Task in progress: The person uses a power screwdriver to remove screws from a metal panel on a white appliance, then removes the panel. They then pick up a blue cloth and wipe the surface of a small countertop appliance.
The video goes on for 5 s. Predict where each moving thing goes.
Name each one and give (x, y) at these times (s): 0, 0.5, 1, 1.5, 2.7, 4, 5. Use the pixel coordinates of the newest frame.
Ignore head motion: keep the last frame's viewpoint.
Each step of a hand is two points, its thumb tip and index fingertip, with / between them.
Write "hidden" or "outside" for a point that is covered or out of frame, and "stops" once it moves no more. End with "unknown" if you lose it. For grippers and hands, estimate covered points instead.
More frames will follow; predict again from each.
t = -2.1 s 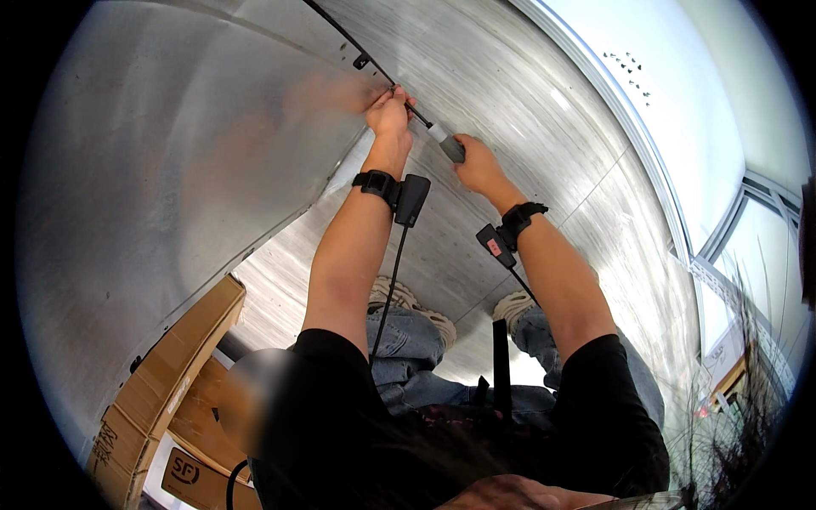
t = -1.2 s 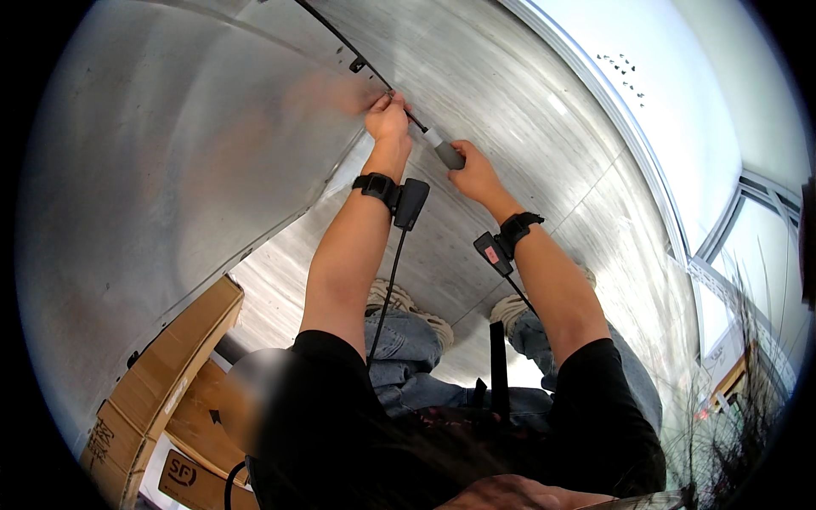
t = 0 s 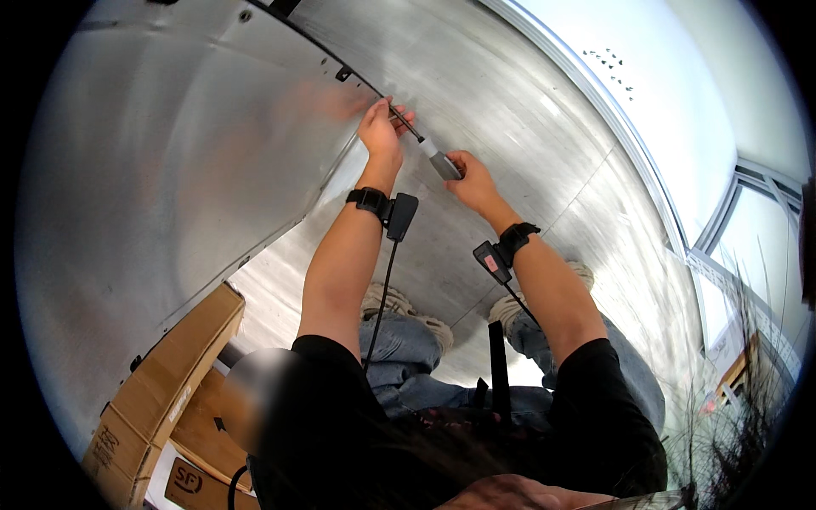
grey-handled screwdriver: (432, 152) (511, 153) (540, 182) (539, 185) (409, 172) stops
left hand: (384, 101)/(392, 99) (478, 76)/(484, 81) (572, 41)/(572, 40) (565, 34)/(566, 27) (364, 138)/(370, 133) (362, 137)/(367, 133) (365, 132)/(363, 134)
right hand: (445, 182)/(448, 158) (519, 184)/(521, 166) (540, 211)/(545, 195) (539, 213)/(545, 198) (429, 189)/(431, 185) (430, 183)/(424, 188) (426, 197)/(434, 175)

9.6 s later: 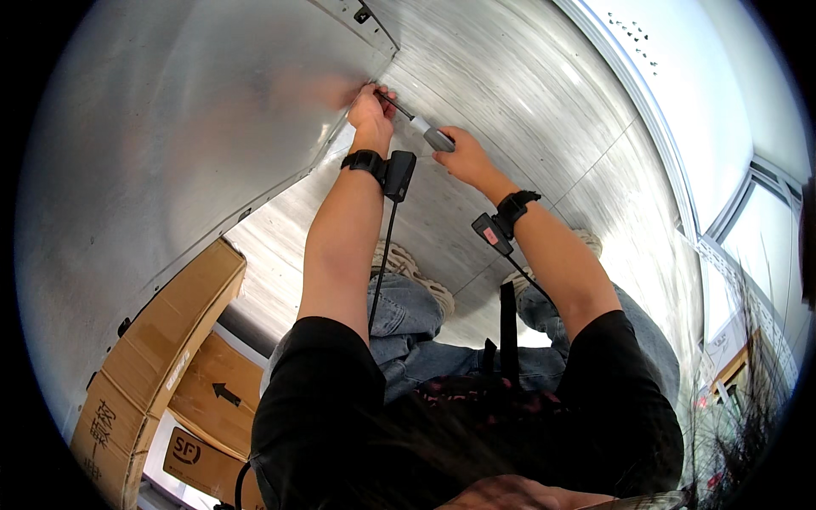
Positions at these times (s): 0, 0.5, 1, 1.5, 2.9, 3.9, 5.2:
grey-handled screwdriver: (423, 127) (425, 125) (423, 125) (425, 128) (568, 136) (459, 123) (383, 169)
left hand: (372, 84)/(377, 86) (370, 86)/(379, 84) (373, 85)/(382, 83) (374, 85)/(382, 86) (598, 5)/(592, 2) (411, 69)/(422, 71) (337, 139)/(346, 134)
right hand: (433, 154)/(436, 136) (434, 153)/(438, 135) (433, 154)/(437, 134) (434, 155)/(439, 136) (561, 165)/(569, 150) (468, 153)/(469, 138) (405, 181)/(406, 190)

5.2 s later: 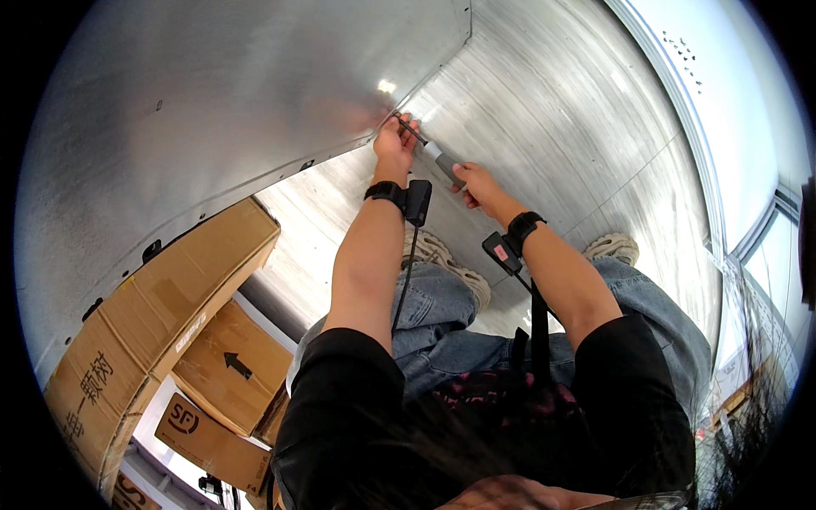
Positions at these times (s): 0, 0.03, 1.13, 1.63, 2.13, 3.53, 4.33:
left hand: (391, 119)/(400, 115) (391, 119)/(400, 115) (405, 118)/(405, 123) (402, 118)/(406, 118) (401, 117)/(401, 119) (405, 119)/(403, 117) (403, 103)/(411, 103)
right hand: (456, 166)/(454, 176) (456, 165)/(454, 176) (460, 180)/(461, 163) (454, 182)/(457, 168) (448, 184)/(455, 165) (447, 191)/(457, 168) (460, 179)/(469, 159)

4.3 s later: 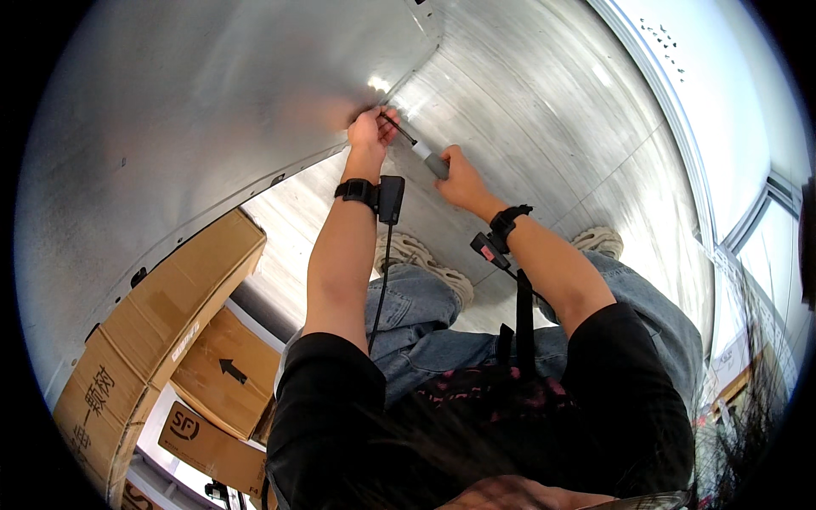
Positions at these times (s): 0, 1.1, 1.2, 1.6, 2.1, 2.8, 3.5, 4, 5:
grey-handled screwdriver: (423, 152) (484, 102) (487, 97) (496, 84) (480, 35) outside hidden hidden hidden
vented metal panel: (185, 115) (185, 115) (185, 115) (185, 115) (185, 115) (185, 115) (145, 114) (163, 113) (315, 88)
left hand: (377, 107)/(385, 107) (439, 37)/(443, 43) (437, 36)/(441, 41) (447, 40)/(444, 43) (451, 46)/(442, 44) (449, 53)/(445, 49) (366, 32)/(407, 44) (365, 31)/(419, 45) (394, 156)/(399, 162)
right hand: (436, 180)/(445, 159) (480, 116)/(489, 106) (490, 112)/(497, 98) (479, 96)/(485, 94) (454, 43)/(457, 46) outside unknown

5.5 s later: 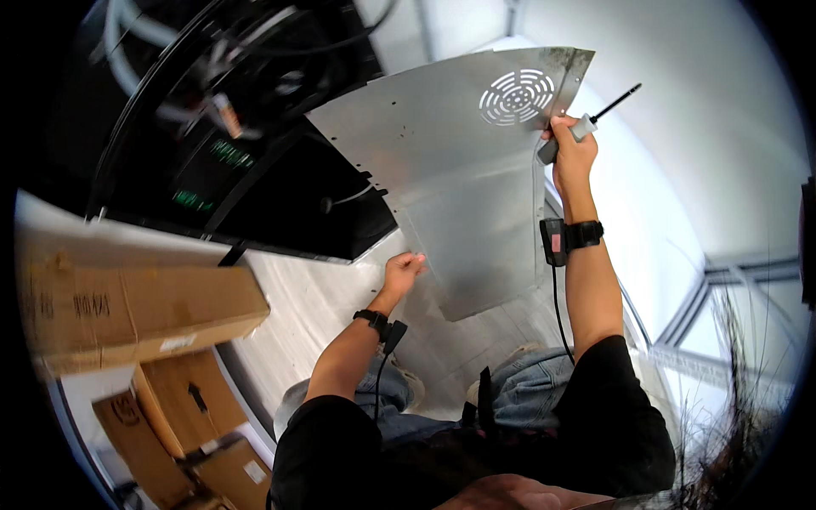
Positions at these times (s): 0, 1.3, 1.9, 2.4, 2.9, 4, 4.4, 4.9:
grey-handled screwdriver: (583, 126) (703, 200) (638, 218) (618, 219) (617, 214) (613, 208) (614, 206) (621, 244)
vented metal panel: (459, 178) (614, 118) (568, 118) (567, 135) (571, 134) (574, 121) (577, 123) (567, 124)
left hand: (421, 256)/(419, 267) (515, 11)/(500, 12) (544, 60)/(537, 56) (542, 83)/(537, 80) (545, 79)/(539, 72) (547, 164)/(579, 144) (559, 169)/(591, 154) (560, 166)/(588, 156)
right hand: (554, 119)/(558, 120) (698, 177)/(693, 175) (631, 197)/(628, 199) (613, 200)/(610, 204) (611, 196)/(608, 201) (609, 187)/(605, 193) (610, 186)/(605, 191) (614, 228)/(610, 232)

